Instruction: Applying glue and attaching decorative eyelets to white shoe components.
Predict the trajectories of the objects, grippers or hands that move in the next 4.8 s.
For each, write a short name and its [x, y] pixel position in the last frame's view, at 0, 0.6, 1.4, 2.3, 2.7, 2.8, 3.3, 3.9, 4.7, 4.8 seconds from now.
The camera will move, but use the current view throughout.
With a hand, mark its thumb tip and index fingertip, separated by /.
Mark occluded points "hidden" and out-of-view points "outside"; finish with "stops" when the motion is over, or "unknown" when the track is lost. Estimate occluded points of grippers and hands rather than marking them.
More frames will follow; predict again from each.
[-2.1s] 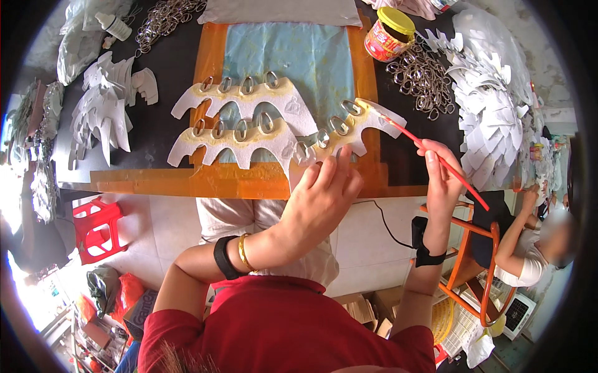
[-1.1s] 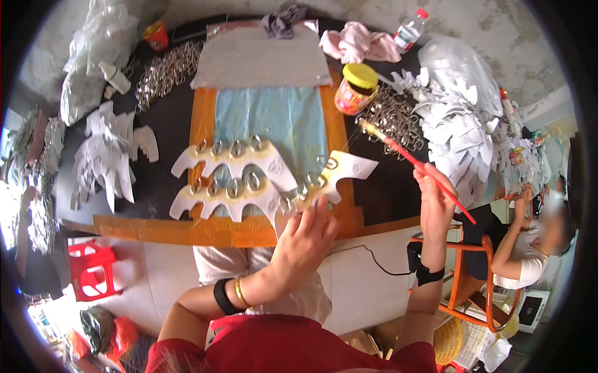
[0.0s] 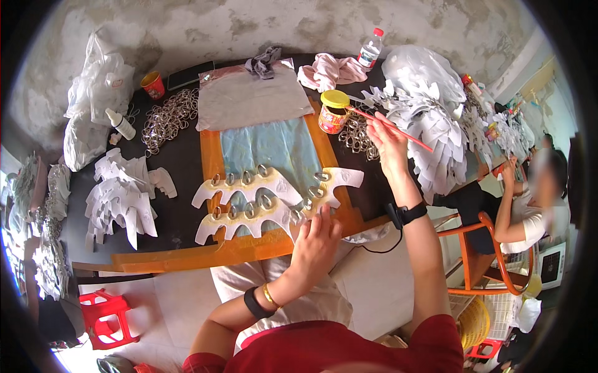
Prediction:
white shoe piece with metal eyelets: [322, 193] [322, 196] [322, 196] [325, 211] [356, 240] [359, 243] [302, 156] [265, 94] [246, 69] [251, 69]
left hand: [333, 236]/[331, 222] [340, 248]/[344, 230] [302, 273]/[304, 267] [295, 262]/[307, 268] [340, 241]/[355, 240] [348, 238]/[362, 236] [277, 156]/[293, 144] [257, 110]/[262, 99] [227, 71]/[228, 57] [229, 69]/[229, 55]
right hand: [378, 124]/[377, 116] [396, 229]/[389, 216] [330, 245]/[316, 253] [335, 253]/[332, 268] [385, 279]/[383, 295] [390, 273]/[385, 291] [349, 185]/[350, 171] [279, 115]/[284, 106] [245, 76]/[248, 68] [246, 74]/[248, 65]

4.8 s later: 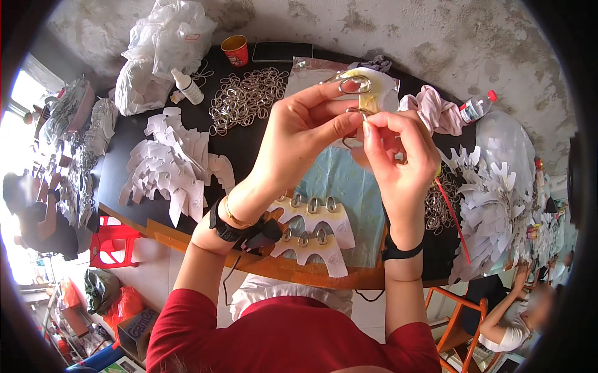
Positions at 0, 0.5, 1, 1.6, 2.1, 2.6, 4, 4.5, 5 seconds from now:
white shoe piece with metal eyelets: [370, 108] [369, 121] [369, 119] [365, 124] [374, 124] [376, 127] [355, 94] [356, 93] [349, 89]
left hand: [354, 116]/[356, 88] [352, 127]/[354, 101] [357, 138]/[357, 121] [355, 131]/[351, 122] [353, 128]/[339, 121] [352, 129]/[333, 117] [355, 116]/[344, 118] [354, 119]/[343, 120] [352, 113]/[349, 109]
right hand: [369, 128]/[377, 123] [370, 130]/[378, 128] [372, 129]/[381, 129] [377, 121]/[409, 83] [372, 124]/[415, 67] [374, 126]/[410, 66] [374, 125]/[384, 122] [373, 121]/[378, 116] [372, 118]/[381, 112]

